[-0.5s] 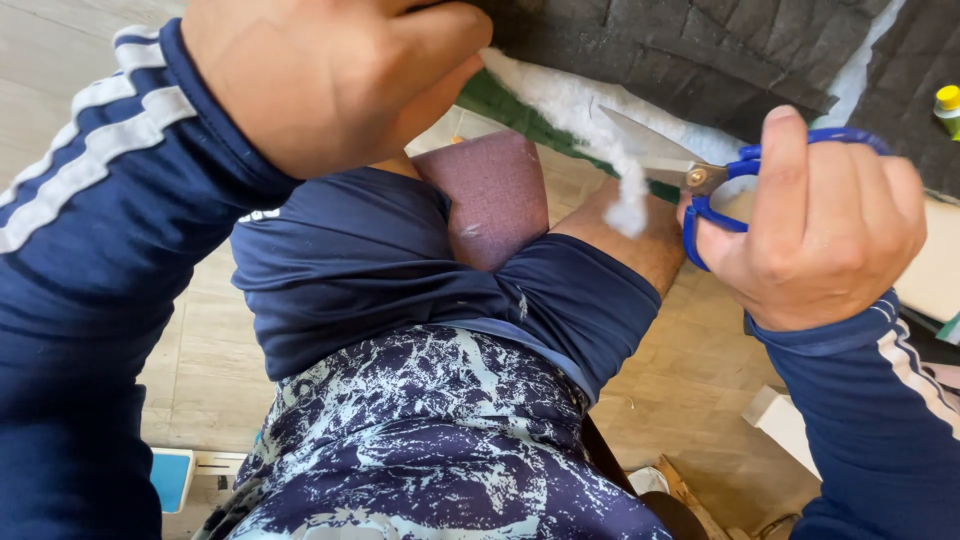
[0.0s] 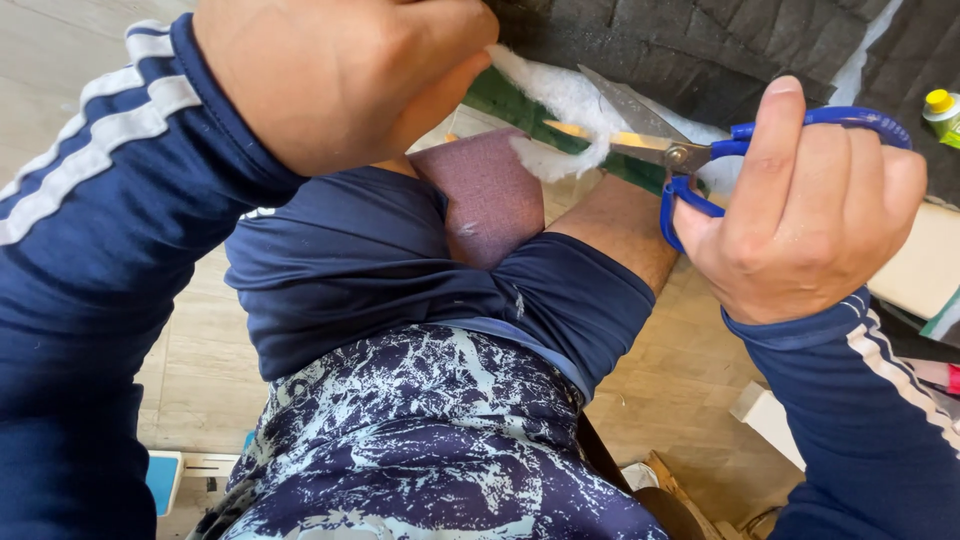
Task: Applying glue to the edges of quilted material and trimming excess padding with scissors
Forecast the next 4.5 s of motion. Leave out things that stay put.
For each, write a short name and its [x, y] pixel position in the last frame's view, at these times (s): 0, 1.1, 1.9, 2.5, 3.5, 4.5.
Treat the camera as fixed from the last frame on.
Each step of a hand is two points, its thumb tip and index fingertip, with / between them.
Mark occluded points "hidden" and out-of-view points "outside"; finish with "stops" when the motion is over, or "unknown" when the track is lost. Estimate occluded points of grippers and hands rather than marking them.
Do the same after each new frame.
blue-handled scissors: [687, 156] [664, 145] [623, 107] [631, 118] [574, 86] [518, 73]
dark gray quilted panel with green edging and cutout: [667, 52] [656, 25] outside outside outside outside
strip of white padding: [578, 117] [529, 100] [502, 76] [493, 77] [460, 68] [442, 83]
left hand: [459, 38]/[418, 59] outside/[383, 29] [404, 3]/[414, 6] [399, 48]/outside [423, 71]/outside [399, 62]/outside
right hand: [720, 154]/[794, 90] [720, 159]/[751, 87] [659, 118]/[722, 32] [691, 152]/[716, 68] [622, 103]/[675, 8] [552, 72]/outside

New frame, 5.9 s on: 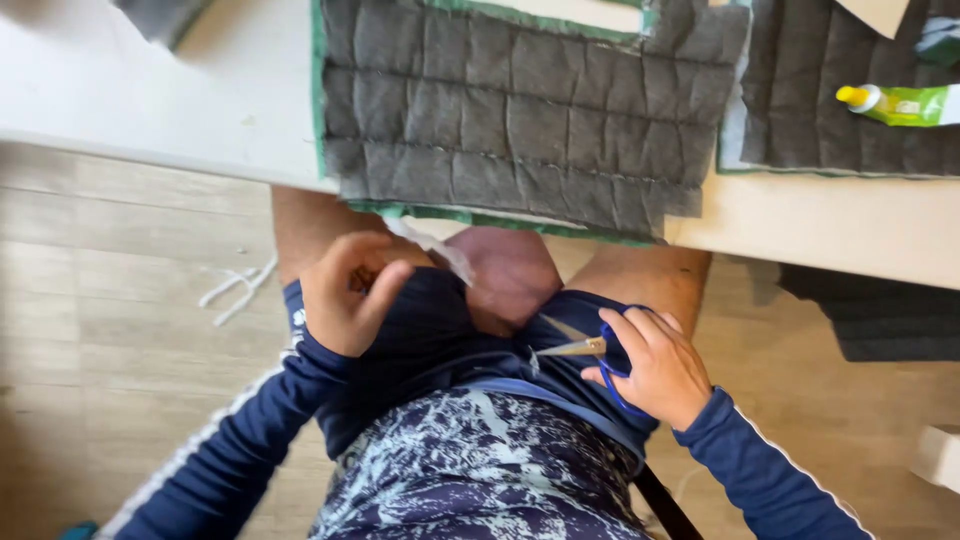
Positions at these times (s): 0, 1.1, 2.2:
blue-handled scissors: [597, 347] [598, 343] [614, 329]
left hand: [406, 264]/[388, 247] [510, 290]/[504, 281] [506, 300]/[505, 281]
right hand: [585, 372]/[602, 312] [586, 368]/[606, 310] [596, 357]/[621, 300]

